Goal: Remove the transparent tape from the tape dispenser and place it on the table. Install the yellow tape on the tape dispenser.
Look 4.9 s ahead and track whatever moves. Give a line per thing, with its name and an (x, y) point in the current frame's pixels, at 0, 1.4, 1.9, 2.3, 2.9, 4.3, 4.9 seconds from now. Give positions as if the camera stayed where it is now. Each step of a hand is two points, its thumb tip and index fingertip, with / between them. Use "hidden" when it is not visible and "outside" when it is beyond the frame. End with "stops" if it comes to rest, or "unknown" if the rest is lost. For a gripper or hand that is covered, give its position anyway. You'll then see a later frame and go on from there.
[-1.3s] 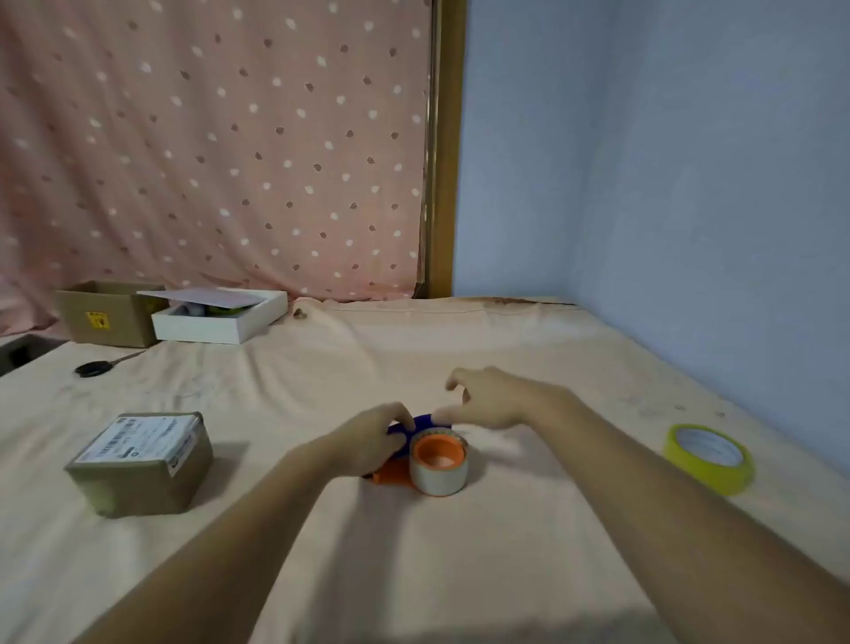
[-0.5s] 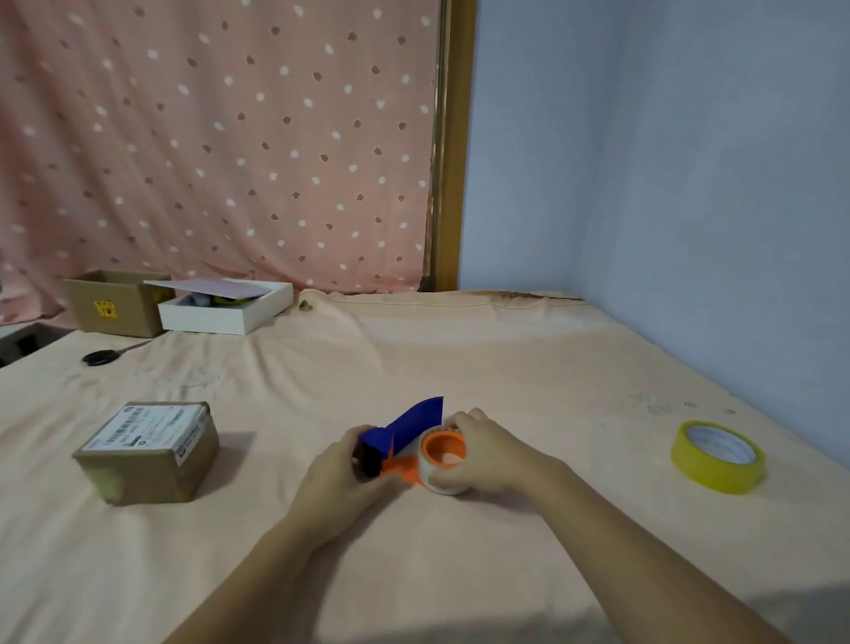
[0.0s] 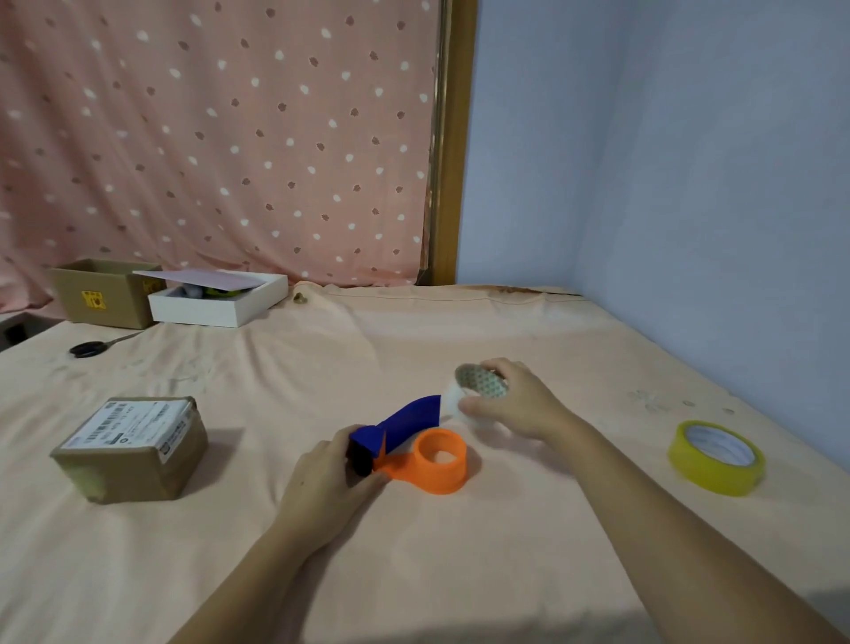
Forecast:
transparent tape roll: (475, 393) (536, 412) stops
yellow tape roll: (716, 458) (665, 425) (456, 433) (437, 458) (435, 455) (433, 464) (448, 466)
left hand: (384, 473)/(373, 432) (383, 478)/(365, 433) (385, 475)/(358, 428) (381, 471)/(357, 425) (378, 474)/(359, 463) (382, 476)/(389, 477) (354, 460)/(367, 460)
right hand: (460, 405)/(478, 369) (649, 460)/(668, 454) (458, 470)/(466, 456) (453, 492)/(449, 422) (429, 492)/(438, 421) (397, 500)/(400, 448) (400, 472)/(410, 476)

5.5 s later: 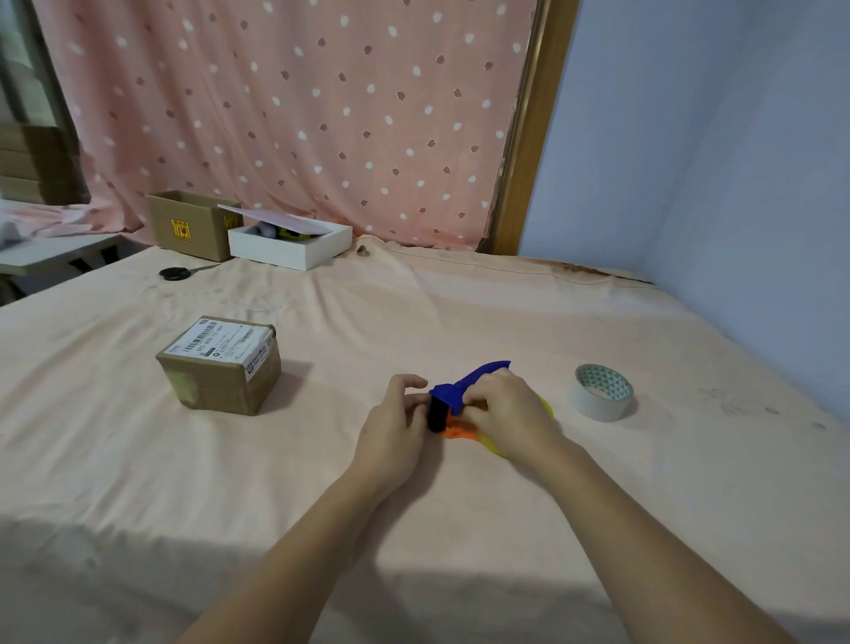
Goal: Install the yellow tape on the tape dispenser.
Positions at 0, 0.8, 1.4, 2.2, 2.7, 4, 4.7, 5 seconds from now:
blue and orange tape dispenser: (462, 396) (466, 396) (466, 396) (463, 395) (464, 395) (470, 405) (473, 406) (483, 403)
left hand: (416, 408)/(424, 386) (446, 411)/(448, 380) (444, 415)/(448, 384) (436, 419)/(448, 386) (438, 421)/(443, 382) (427, 417)/(421, 408) (422, 408)/(414, 411) (423, 402)/(415, 405)
right hand: (465, 414)/(469, 420) (464, 406)/(459, 413) (450, 430)/(457, 416) (465, 407)/(470, 423) (465, 404)/(470, 422) (487, 447)/(475, 376) (492, 447)/(475, 377) (512, 448)/(490, 374)

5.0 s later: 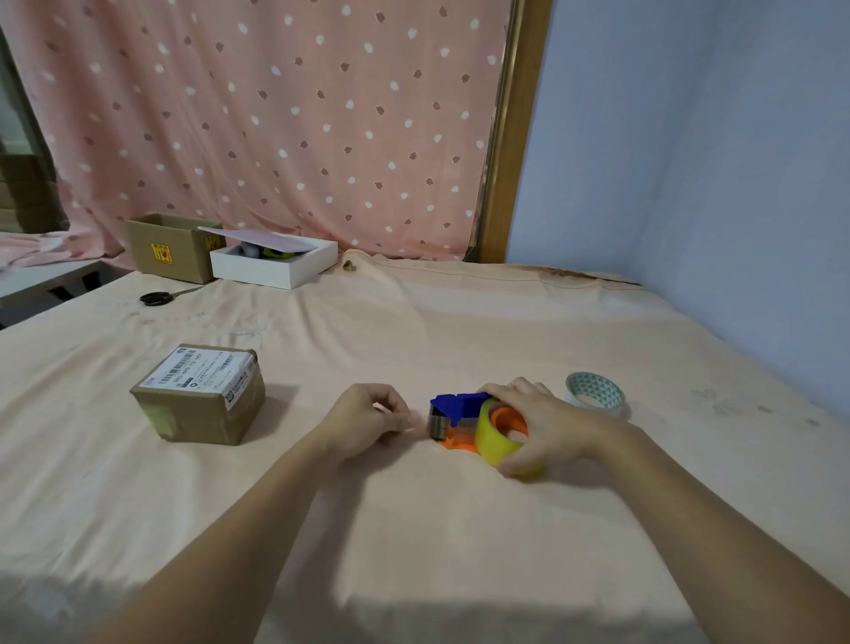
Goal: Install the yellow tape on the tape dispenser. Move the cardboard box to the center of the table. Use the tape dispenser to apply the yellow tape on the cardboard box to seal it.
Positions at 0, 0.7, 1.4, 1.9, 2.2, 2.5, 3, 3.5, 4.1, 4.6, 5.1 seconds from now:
blue and orange tape dispenser: (473, 420) (481, 395) (486, 387) (486, 387) (486, 387) (486, 387) (486, 387) (486, 387) (484, 383) (471, 329) (451, 311)
yellow tape roll: (510, 437) (514, 407) (520, 407) (520, 407) (520, 407) (520, 407) (520, 407) (520, 407) (515, 405) (503, 345) (487, 334)
small cardboard box with white label: (201, 393) (201, 393) (215, 393) (343, 411) (439, 445) (464, 440) (455, 446) stops
left hand: (412, 421)/(403, 425) (413, 413)/(403, 408) (172, 379)/(184, 381) (318, 389)/(308, 400) (419, 420)/(409, 422) (453, 451)/(466, 395) (437, 471)/(426, 385) (411, 374)/(420, 372) (447, 368)/(445, 394) (403, 313)/(418, 352) (391, 323)/(401, 324)
right hand: (503, 464)/(479, 388) (510, 438)/(486, 353) (310, 444)/(326, 395) (362, 407)/(361, 390) (452, 453)/(474, 419) (461, 482)/(488, 430) (465, 472)/(495, 404) (561, 386)/(557, 392) (516, 384)/(522, 370) (513, 316)/(522, 309) (501, 304)/(514, 271)

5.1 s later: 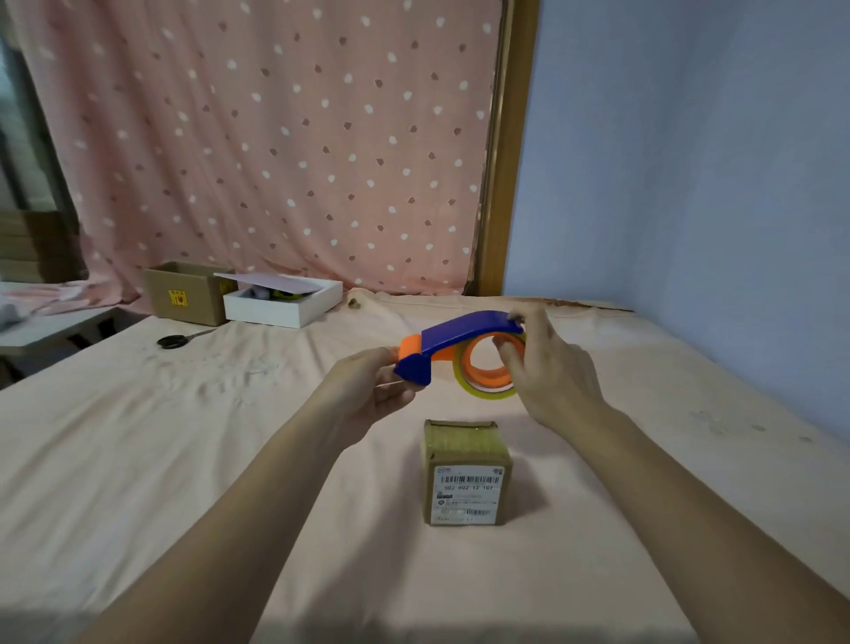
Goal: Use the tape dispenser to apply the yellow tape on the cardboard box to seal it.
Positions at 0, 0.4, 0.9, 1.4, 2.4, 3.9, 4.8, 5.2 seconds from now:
blue and orange tape dispenser: (454, 345) (482, 347) (493, 345) (492, 353) (507, 378) (521, 392) (539, 407) (559, 393)
yellow tape roll: (489, 365) (520, 372) (533, 363) (535, 369) (552, 387) (565, 402) (583, 421) (607, 407)
small cardboard box with white label: (466, 473) (466, 473) (466, 473) (466, 473) (466, 473) (484, 477) stops
left hand: (400, 357)/(409, 358) (426, 360)/(435, 357) (420, 375)/(431, 387) (405, 390)/(406, 398) (421, 436)/(421, 446) (493, 448)/(428, 401) (484, 450)/(481, 451) (481, 453)/(484, 445)
right hand: (500, 337)/(510, 307) (518, 334)/(518, 308) (527, 300)/(529, 285) (519, 304)/(522, 292) (516, 334)/(519, 323) (526, 349)/(525, 341) (559, 371)/(547, 361) (582, 352)/(562, 349)

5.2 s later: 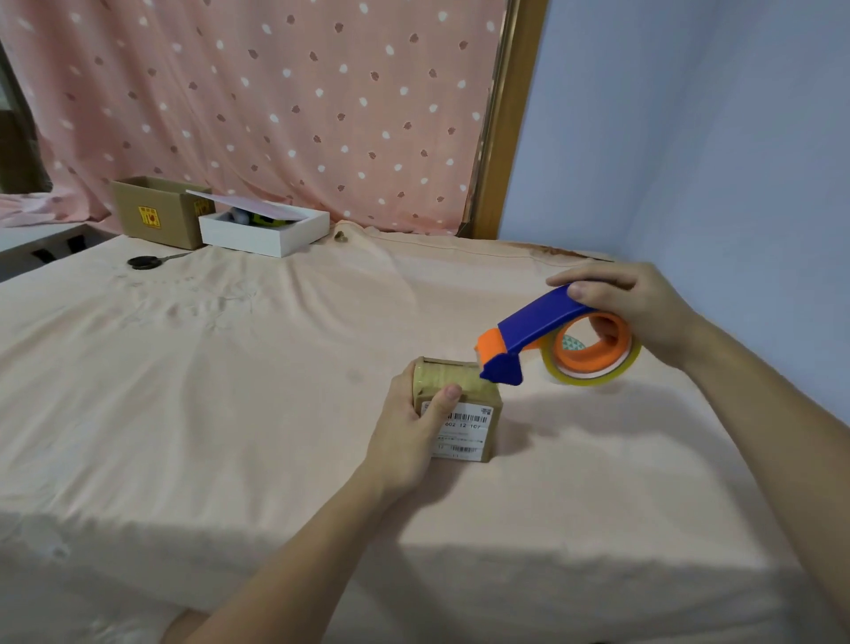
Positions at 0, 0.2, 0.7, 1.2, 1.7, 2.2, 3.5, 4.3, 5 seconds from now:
blue and orange tape dispenser: (542, 329) (578, 326) (602, 336) (576, 361) (550, 363) (544, 366) (550, 377) (535, 389) (544, 389)
yellow tape roll: (590, 345) (628, 342) (652, 350) (624, 375) (595, 373) (589, 377) (592, 398) (572, 411) (578, 417)
small cardboard box with white label: (456, 410) (457, 410) (458, 410) (456, 410) (457, 409) (458, 410) (450, 404) (444, 406) (426, 375)
left hand: (455, 386)/(459, 378) (458, 384)/(459, 378) (459, 382)/(461, 377) (457, 381)/(464, 379) (456, 382)/(463, 380) (461, 379)/(463, 377) (444, 381)/(450, 377) (442, 383)/(442, 375) (433, 351)/(424, 350)
right hand: (570, 288)/(550, 284) (606, 288)/(587, 283) (627, 298)/(607, 291) (587, 336)/(574, 325) (556, 331)/(541, 324) (552, 333)/(538, 328) (575, 352)/(560, 339) (567, 361)/(553, 375) (435, 373)/(464, 338)

